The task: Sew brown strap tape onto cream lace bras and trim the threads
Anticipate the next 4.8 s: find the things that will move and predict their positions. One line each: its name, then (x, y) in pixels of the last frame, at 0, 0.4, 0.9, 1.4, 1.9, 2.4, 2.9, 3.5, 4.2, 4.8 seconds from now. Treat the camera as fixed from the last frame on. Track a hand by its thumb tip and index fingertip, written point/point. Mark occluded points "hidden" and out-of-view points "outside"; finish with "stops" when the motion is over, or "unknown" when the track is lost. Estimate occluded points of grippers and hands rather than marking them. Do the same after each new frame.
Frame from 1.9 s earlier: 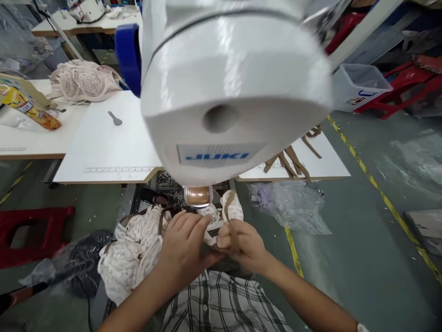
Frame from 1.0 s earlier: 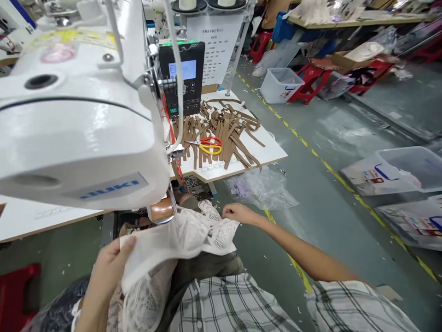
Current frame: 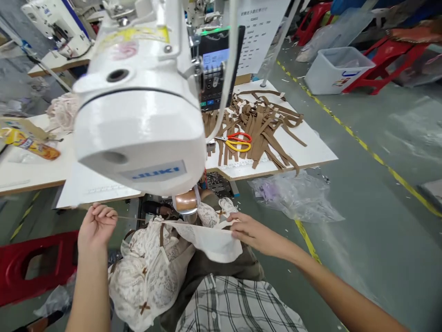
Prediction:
cream lace bra with brown straps: (211, 235) (212, 226) (210, 232) (208, 227) (205, 229) (192, 230) (194, 226) (193, 225) (201, 221) (201, 221)
left hand: (97, 203)/(95, 208) (130, 209)/(137, 215) (197, 230)/(196, 243) (208, 234)/(216, 225) (215, 248)/(218, 247) (198, 230)/(198, 231) (204, 235)/(203, 227) (204, 236)/(204, 232) (211, 232)/(212, 232) (215, 227)/(207, 237)
right hand: (231, 231)/(232, 238) (222, 223)/(221, 223) (203, 229)/(205, 235) (213, 228)/(212, 231) (216, 255)/(213, 249) (214, 233)/(208, 234) (208, 233)/(207, 236) (212, 237)/(213, 240) (218, 232)/(217, 229) (214, 233)/(215, 232)

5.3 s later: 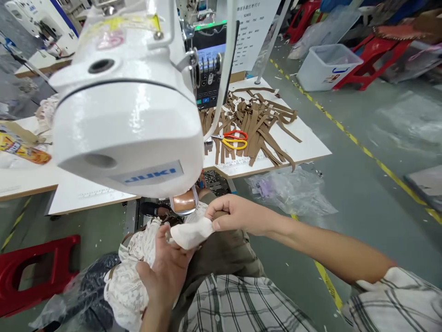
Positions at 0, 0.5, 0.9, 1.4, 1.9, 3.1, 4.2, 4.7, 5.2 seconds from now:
cream lace bra with brown straps: (193, 229) (182, 217) (187, 213) (186, 213) (192, 213) (181, 215) (186, 215) (202, 216) (191, 212)
left hand: (151, 256)/(180, 219) (191, 260)/(179, 220) (192, 240)/(177, 209) (186, 229)/(180, 206) (192, 229)/(169, 199) (194, 225)/(190, 203) (195, 221)/(184, 197) stops
right hand: (212, 232)/(207, 232) (197, 204)/(204, 202) (198, 205)/(204, 197) (198, 205)/(204, 197) (200, 204)/(204, 197) (197, 198)/(192, 201) unknown

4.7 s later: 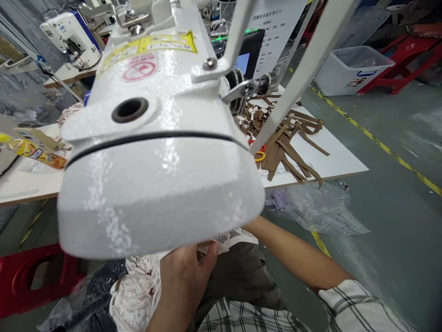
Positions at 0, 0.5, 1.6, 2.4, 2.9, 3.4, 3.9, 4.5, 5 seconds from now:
cream lace bra with brown straps: (218, 242) (205, 235) (231, 257) (215, 245) (218, 242) (218, 242) (216, 248) stops
scissors with red and yellow handles: (258, 150) (258, 150) (258, 150) (258, 150) (258, 150) (266, 179) (238, 271) (240, 276) (233, 270)
left hand: (210, 244)/(198, 218) (211, 243)/(198, 215) (252, 325)/(246, 285) (207, 249)/(212, 258) (211, 242)/(207, 257) (199, 244)/(204, 245) (204, 245)/(206, 256) (197, 245)/(200, 253) (198, 244)/(199, 256)

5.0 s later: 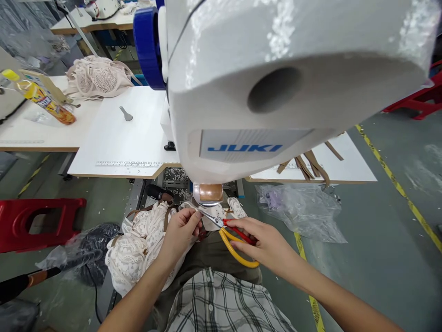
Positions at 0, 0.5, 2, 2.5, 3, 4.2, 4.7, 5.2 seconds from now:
cream lace bra with brown straps: (215, 216) (221, 215) (210, 208) (210, 207) (213, 207) (201, 203) (204, 201) (234, 223)
scissors with red and yellow handles: (233, 236) (272, 139) stops
left hand: (202, 211)/(201, 222) (206, 210)/(207, 217) (220, 222)/(211, 192) (217, 217)/(208, 189) (217, 216)/(208, 187) (213, 208)/(201, 185) (214, 206)/(194, 180) (233, 268)/(235, 237)
right hand: (234, 240)/(225, 226) (262, 184)/(261, 171) (219, 166)/(217, 168) unknown

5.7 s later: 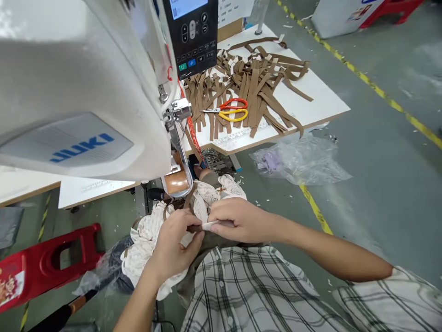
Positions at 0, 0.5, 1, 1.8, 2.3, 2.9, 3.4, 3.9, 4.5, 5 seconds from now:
cream lace bra with brown straps: (211, 203) (203, 204) (224, 223) (207, 197) (210, 181) stops
cream lace bra with brown straps: (148, 263) (148, 263) (148, 263) (148, 263) (163, 292) (286, 251) (229, 226) (229, 206) (217, 228) (218, 233)
left hand: (198, 230)/(202, 224) (191, 233)/(198, 238) (206, 211)/(201, 198) (143, 279)/(135, 286) unknown
right hand: (212, 226)/(213, 231) (211, 230)/(208, 233) (234, 227)/(229, 228) (215, 200)/(207, 185) outside/(180, 317) (304, 256)/(266, 233) (291, 148)/(294, 154) (261, 162)/(258, 170) (212, 212)/(213, 216) (208, 235)/(207, 238)

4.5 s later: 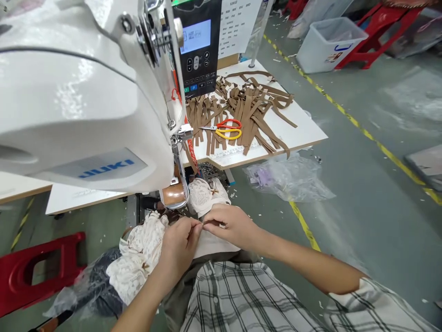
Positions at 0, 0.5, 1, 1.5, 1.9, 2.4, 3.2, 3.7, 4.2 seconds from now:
cream lace bra with brown straps: (211, 242) (212, 245) (214, 240) (205, 241) (203, 239) (205, 239) (198, 238) (184, 222) (179, 220)
left hand: (198, 225)/(201, 228) (189, 234)/(193, 238) (189, 228)/(188, 233) (186, 225)/(189, 229) (186, 230)/(190, 227) (189, 227)/(193, 227) (181, 218)/(184, 224) (159, 214)/(171, 201) (155, 212)/(170, 200)
right hand: (206, 225)/(206, 229) (202, 248)/(200, 251) (196, 236)/(196, 243) (194, 234)/(188, 239) (197, 215)/(197, 219) (198, 225)/(197, 231) (188, 214)/(192, 219) (175, 196)/(187, 200) (185, 202)/(179, 186)

